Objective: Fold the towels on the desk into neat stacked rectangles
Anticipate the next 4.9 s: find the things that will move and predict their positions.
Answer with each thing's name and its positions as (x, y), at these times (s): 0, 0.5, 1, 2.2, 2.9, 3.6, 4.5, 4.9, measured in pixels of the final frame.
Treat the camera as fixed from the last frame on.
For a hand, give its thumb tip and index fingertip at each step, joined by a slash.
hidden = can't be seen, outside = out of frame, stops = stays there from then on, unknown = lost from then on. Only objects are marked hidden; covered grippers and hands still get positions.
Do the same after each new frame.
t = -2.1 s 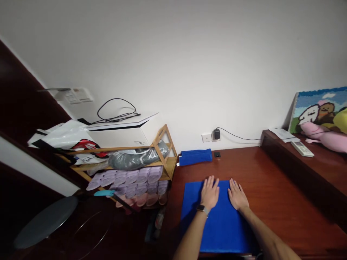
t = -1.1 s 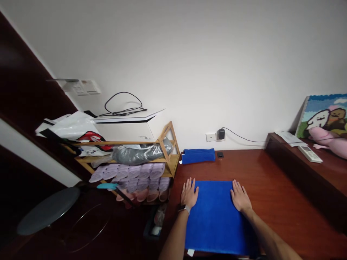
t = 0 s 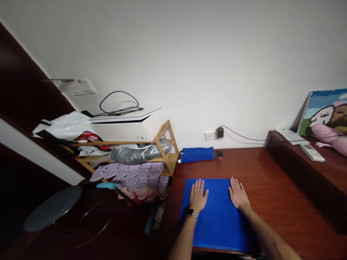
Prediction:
left hand: (208, 190)/(204, 180) (195, 190)/(191, 180) (230, 207)/(226, 193) (194, 207)/(192, 195) (190, 215)/(186, 202) (190, 215)/(187, 202) (195, 211)/(191, 198) (195, 211)/(192, 197)
right hand: (229, 187)/(231, 178) (232, 198)/(233, 188) (233, 202)/(233, 191) (235, 216)/(236, 203) (235, 216)/(236, 202) (236, 222)/(237, 208) (235, 221)/(236, 207) (230, 200)/(232, 190)

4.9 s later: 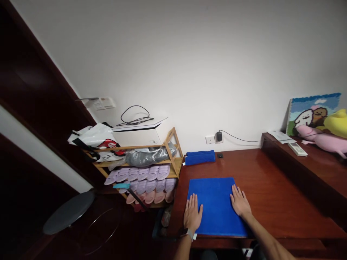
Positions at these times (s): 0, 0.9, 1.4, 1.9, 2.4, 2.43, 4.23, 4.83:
blue towel with white tag: (216, 206) (216, 206) (216, 206) (216, 206) (216, 206) (216, 206) (245, 176) (248, 163)
left hand: (200, 204)/(197, 193) (201, 191)/(198, 183) (198, 191)/(194, 183) (197, 191)/(194, 183) (228, 188)/(225, 179) (227, 188)/(224, 179) (178, 201)/(175, 194) (178, 202)/(175, 196)
right hand: (231, 194)/(232, 186) (231, 195)/(232, 186) (229, 187)/(230, 180) (228, 186)/(230, 178) (229, 187)/(230, 180) (229, 187)/(230, 180) (241, 182)/(242, 173) (245, 167)/(246, 161)

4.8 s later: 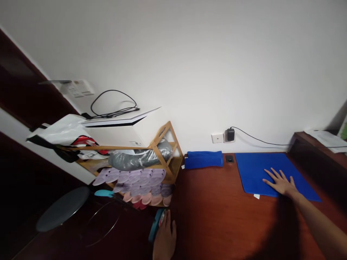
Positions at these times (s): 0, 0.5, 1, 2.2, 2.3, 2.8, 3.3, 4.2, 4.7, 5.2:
blue towel with white tag: (204, 162) (201, 162) (201, 183) (201, 190) (201, 186) (197, 168) (220, 216) (231, 258) outside outside
blue towel with white tag: (205, 154) (205, 154) (217, 176) (214, 173) (213, 171) (202, 158) (202, 164) stops
left hand: (171, 223)/(170, 211) (172, 225)/(171, 212) (172, 225)/(170, 212) (170, 225)/(169, 212) (170, 225)/(170, 212) (173, 226)/(170, 212) (170, 224)/(170, 211) outside outside/(134, 244) outside/(65, 251)
right hand: (264, 179)/(266, 170) (221, 168)/(217, 157) (215, 198)/(217, 193) (219, 198)/(219, 188) (217, 192)/(217, 183) (211, 167)/(210, 162) (227, 232)/(228, 228) outside outside unknown

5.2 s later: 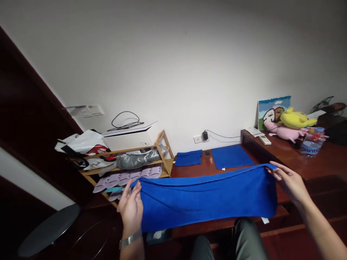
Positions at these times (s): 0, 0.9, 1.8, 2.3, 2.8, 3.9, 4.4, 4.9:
blue towel with white tag: (207, 199) (220, 218) (218, 222) (219, 191) (219, 202) (218, 191) stops
left hand: (140, 185)/(132, 179) (219, 177)/(217, 173) (204, 194)/(202, 200) (143, 192)/(139, 195) (142, 187)/(138, 190) (180, 197)/(177, 190) (182, 184)/(182, 178) (182, 185)/(181, 178)

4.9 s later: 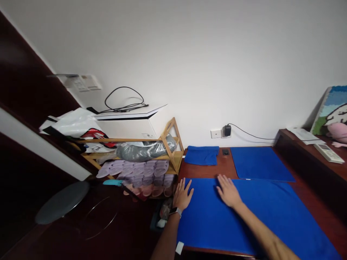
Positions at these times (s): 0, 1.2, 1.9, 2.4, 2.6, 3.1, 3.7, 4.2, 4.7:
left hand: (192, 189)/(190, 179) (190, 189)/(187, 179) (190, 188)/(187, 178) (190, 188)/(187, 178) (190, 189)/(187, 178) (190, 188)/(187, 178) (189, 190)/(188, 179) (196, 212)/(195, 198) (195, 211)/(194, 198)
right hand: (219, 186)/(219, 176) (256, 184)/(258, 176) (278, 192)/(280, 182) (271, 186)/(271, 176) (224, 185)/(225, 175) (265, 191)/(265, 182) (263, 191)/(263, 182) (226, 209)/(227, 196) (308, 226)/(305, 211)

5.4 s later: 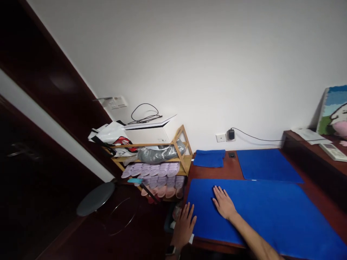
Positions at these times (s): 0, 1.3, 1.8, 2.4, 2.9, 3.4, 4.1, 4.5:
blue towel with white tag: (254, 213) (254, 213) (243, 209) (237, 211) (208, 214) (209, 212) (207, 226) (233, 257)
left hand: (193, 216)/(194, 203) (210, 191)/(209, 184) unknown
right hand: (213, 197)/(213, 188) (293, 187)/(293, 184) (296, 182)/(296, 184) (271, 169)/(267, 168) (194, 181)/(192, 182) (194, 183)/(191, 182) (228, 183)/(227, 180) (269, 196)/(258, 186)

